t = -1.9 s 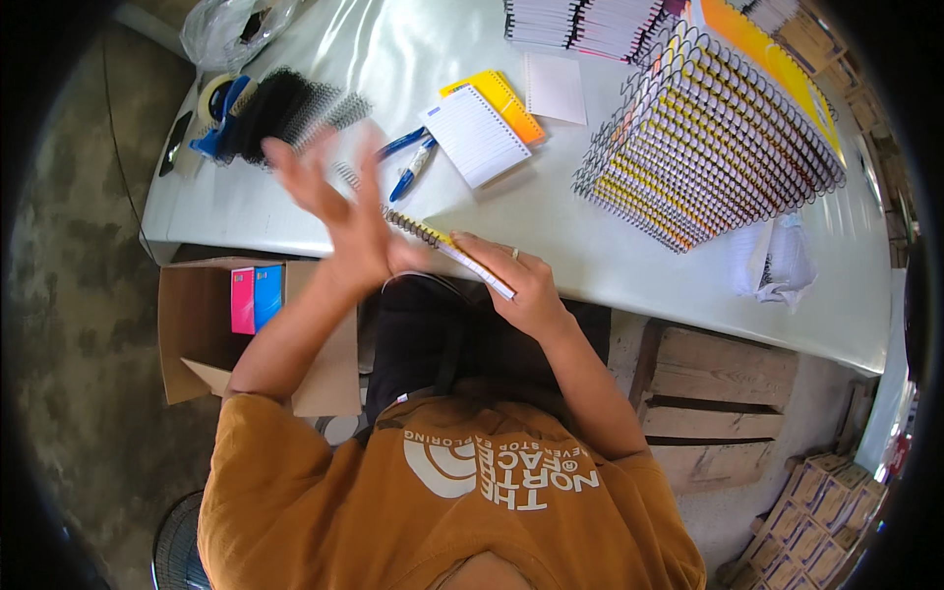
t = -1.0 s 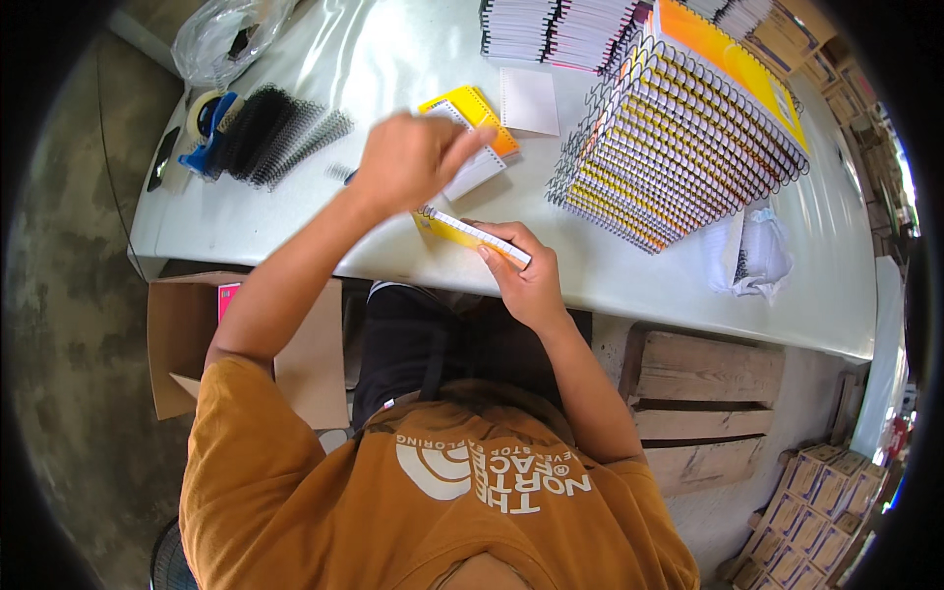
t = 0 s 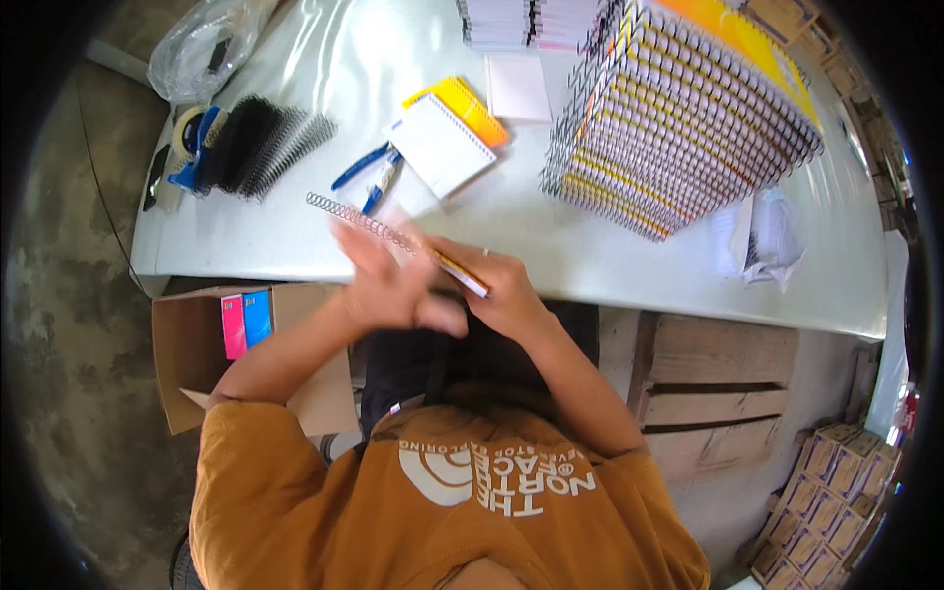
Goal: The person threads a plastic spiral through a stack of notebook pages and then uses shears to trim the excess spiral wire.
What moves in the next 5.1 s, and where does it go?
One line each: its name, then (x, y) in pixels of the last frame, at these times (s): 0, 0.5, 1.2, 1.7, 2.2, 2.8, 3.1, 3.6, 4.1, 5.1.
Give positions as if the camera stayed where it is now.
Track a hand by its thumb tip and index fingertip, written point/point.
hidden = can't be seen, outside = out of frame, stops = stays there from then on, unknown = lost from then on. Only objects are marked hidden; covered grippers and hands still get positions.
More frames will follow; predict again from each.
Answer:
yellow notebook: (450, 268) (421, 232) (446, 248) (806, 26) (723, 34) (734, 35) stops
black spiral coil: (369, 224) (412, 217) (363, 216) hidden (719, 61) hidden hidden hidden hidden hidden
loose notebook cover sheet: (516, 86) (516, 86) (516, 86) (516, 86) (516, 85) (516, 85) (467, 37) (412, 141) (459, 210) hidden
punched notebook page block: (441, 145) (441, 145) (441, 145) (441, 145) (441, 145) (441, 145) (441, 145) (453, 151) (457, 193) (457, 206)
left hand: (452, 337)/(409, 240) (473, 342)/(457, 250) (466, 270)/(477, 249) unknown
right hand: (451, 281)/(434, 241) (447, 261)/(437, 221) (441, 262)/(438, 244) unknown

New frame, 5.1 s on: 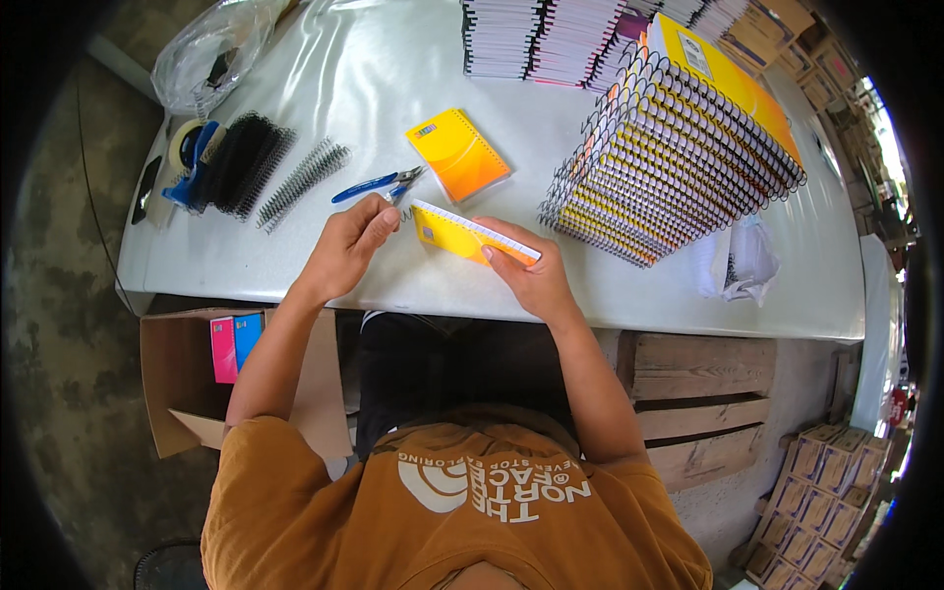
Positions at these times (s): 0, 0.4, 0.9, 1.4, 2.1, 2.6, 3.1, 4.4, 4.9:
punched notebook page block: (472, 236) (471, 237) (473, 245) (461, 292) (456, 290) (473, 312) (484, 287) (570, 281) (765, 103)
black spiral coil: (401, 215) (368, 239) (388, 214) (344, 228) (406, 241) (382, 231) (470, 280) (554, 250) (669, 139)
left hand: (392, 209)/(388, 225) (403, 193)/(389, 239) (403, 231)/(410, 198) (443, 340)/(416, 254) (467, 368)/(452, 285) (480, 381)/(477, 287) (471, 297)/(487, 266) (520, 288)/(533, 210) (764, 24)/outside
right hand: (485, 253)/(477, 223) (488, 250)/(476, 223) (485, 255)/(473, 229) (475, 298)/(456, 268) (476, 292)/(466, 263) (460, 306)/(466, 245) (469, 288)/(512, 213) (585, 289)/(627, 241) (816, 137)/(825, 122)

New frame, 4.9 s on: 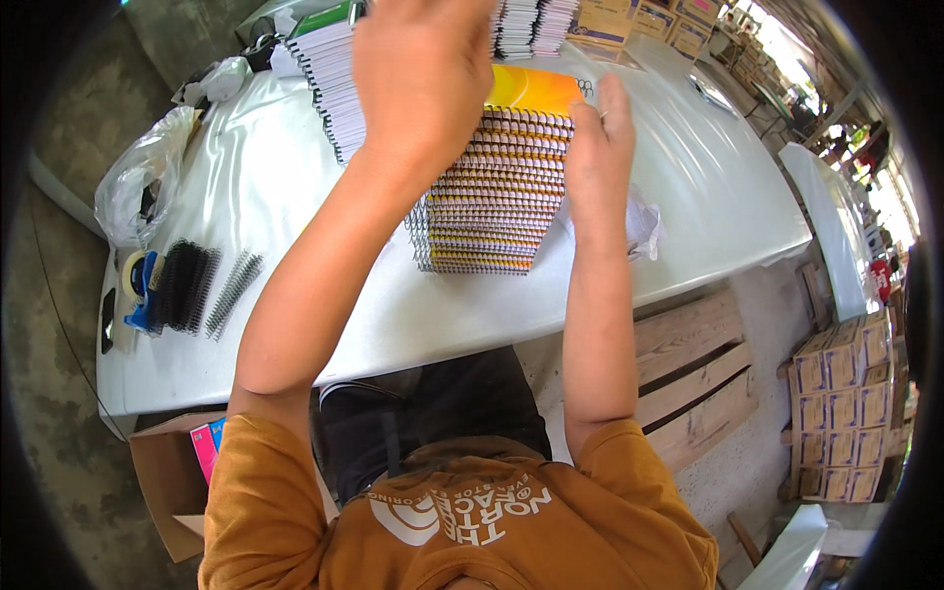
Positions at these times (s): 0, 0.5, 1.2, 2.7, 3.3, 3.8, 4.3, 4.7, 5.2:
black spiral coil: (451, 167) (510, 62) hidden hidden hidden hidden hidden hidden hidden
yellow notebook: (337, 236) (337, 236) (379, 313) (387, 306) (389, 302) (387, 305) (389, 317) (377, 345) (368, 365)
black spiral coil: hidden hidden hidden (233, 270) (263, 262) (321, 290) (324, 296) (286, 313) (341, 359)
left hand: (491, 22)/outside (459, 66)/(430, 76) (401, 362)/(402, 337) (226, 271)/(218, 264) (260, 263)/(264, 269) (321, 286)/(322, 307) (354, 306)/(325, 243) (384, 398)/(336, 331) (368, 388)/(286, 293)
right hand: (596, 83)/(619, 62) (581, 91)/(588, 101) (434, 343)/(407, 362) (406, 310)/(393, 293) (406, 307)/(394, 285) (405, 311)/(390, 290) (402, 325)/(388, 303) (395, 357)/(371, 330) (384, 366)/(357, 350)

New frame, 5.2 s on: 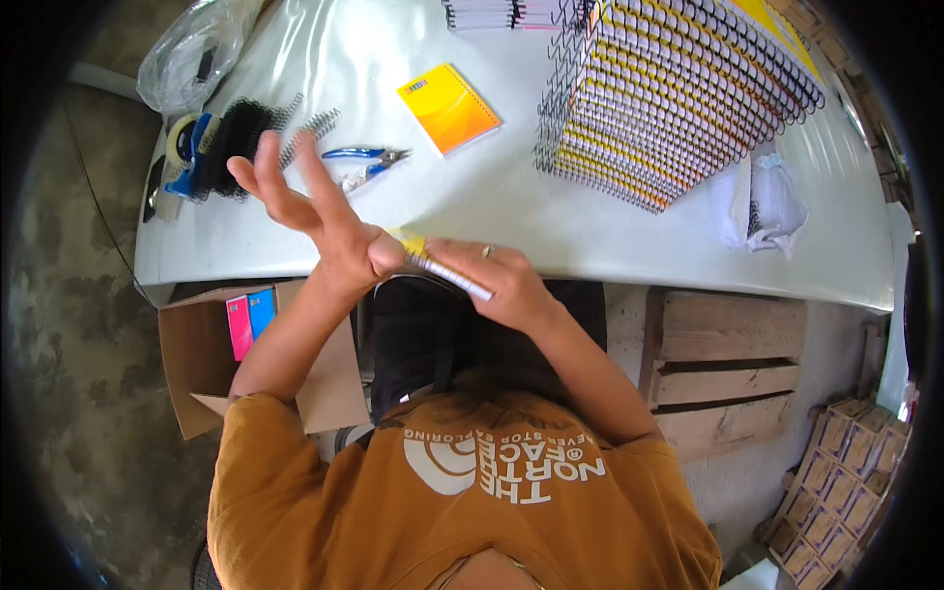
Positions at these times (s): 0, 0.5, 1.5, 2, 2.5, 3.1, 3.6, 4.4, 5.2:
yellow notebook: (443, 267) (441, 249) (465, 234) (493, 252) outside stops
black spiral coil: (413, 257) (396, 222) (412, 219) (491, 212) (710, 21) hidden hidden hidden hidden
yellow notebook: (448, 109) (448, 109) (448, 109) (448, 109) (448, 109) (441, 130) (477, 260) (460, 207) (483, 206)
black spiral coil: hidden hidden hidden hidden hidden hidden hidden (329, 149) (387, 188)
left hand: (440, 299)/(355, 164) (465, 344)/(452, 258) (470, 246)/(487, 222) (534, 229)/(525, 159) outside (447, 83)/(426, 61) (436, 231)/(437, 172) (319, 149)/(311, 152) (384, 180)/(386, 203)
right hand: (462, 271)/(434, 247) (454, 244)/(437, 217) (443, 244)/(440, 226) (525, 223)/(538, 171) (807, 86)/(796, 37) (564, 291)/(547, 251) (498, 276)/(494, 254) (478, 223)/(461, 187) (498, 216)/(485, 190)

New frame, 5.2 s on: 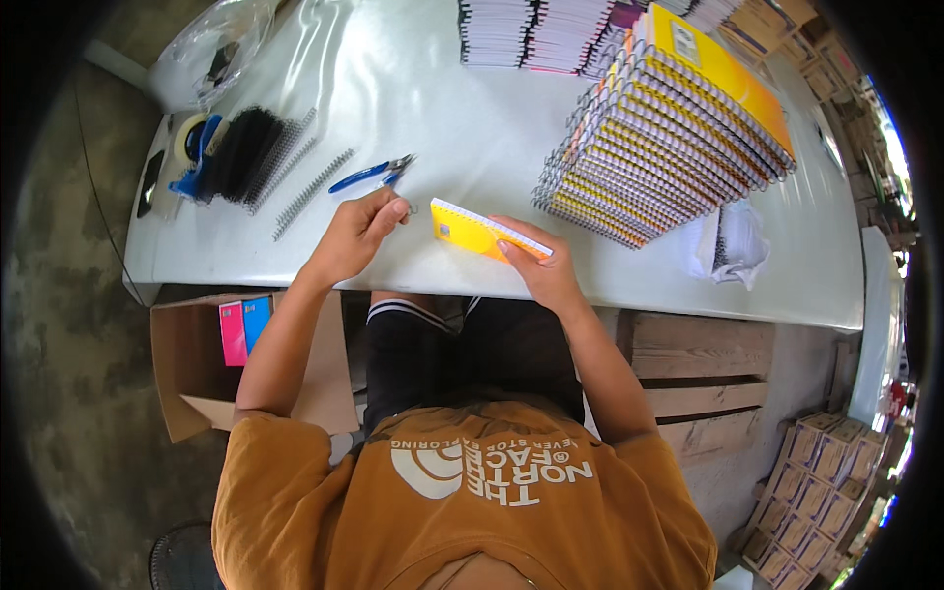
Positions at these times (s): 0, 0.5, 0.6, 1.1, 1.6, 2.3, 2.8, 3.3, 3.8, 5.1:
yellow notebook: (487, 233) (486, 238) (485, 242) (459, 278) (474, 287) (456, 259) (473, 260) (454, 270) outside (653, 51)
black spiral coil: (404, 211) (401, 209) (408, 213) (403, 245) (385, 233) (423, 236) (440, 250) (417, 266) hidden (671, 27)
tall stack of yellow spiral notebooks: (664, 145) (664, 145) (664, 145) (664, 145) (664, 145) (664, 145) (664, 145) (664, 145) (664, 145) (631, 146)
left hand: (404, 204)/(401, 224) (434, 212)/(428, 199) (427, 227)/(430, 205) (443, 269)/(379, 180) (456, 349)/(460, 281) (479, 285)/(497, 250) (488, 282)/(493, 260) (485, 285)/(487, 269) unknown
right hand: (502, 245)/(492, 221) (501, 249)/(489, 227) (499, 252)/(488, 231) (472, 277)/(457, 258) (473, 287)/(465, 242) (466, 272)/(496, 206) (464, 270)/(499, 199) (466, 277)/(487, 209) (831, 198)/(834, 175) (690, 191)/(637, 164)

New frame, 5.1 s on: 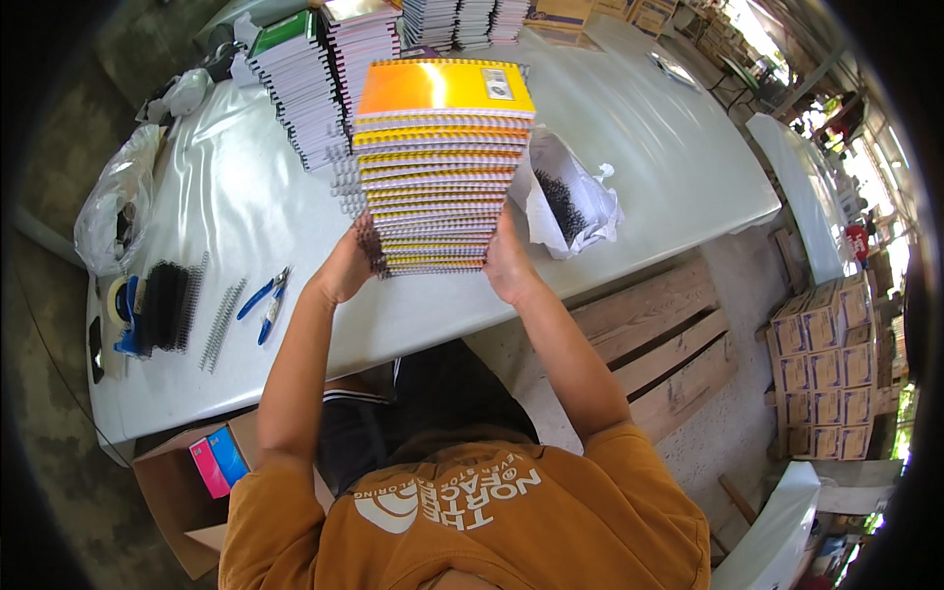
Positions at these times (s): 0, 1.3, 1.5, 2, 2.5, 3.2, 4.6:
yellow notebook: (444, 88) (366, 120) (366, 120) (366, 120) hidden hidden hidden
tall stack of yellow spiral notebooks: (437, 184) (326, 239) stops
blue-handled cutters: (268, 301) (243, 337) (251, 371) (286, 396) (305, 398) (305, 385) (292, 396)
white bag of coil offcuts: (568, 199) (552, 185) (526, 210) (411, 280) hidden hidden hidden
left hand: (365, 207)/(397, 213) (246, 347)/(249, 336) (245, 377)/(268, 355) (313, 379)/(332, 375) (332, 361)/(361, 355) (331, 340)/(367, 338) (311, 339)/(358, 343)
right hand: (508, 192)/(465, 193) (552, 232)/(576, 210) (507, 269)/(494, 259) (386, 401)/(363, 358) (331, 316)/(321, 299) (324, 304)/(323, 297) (313, 302)/(318, 294)

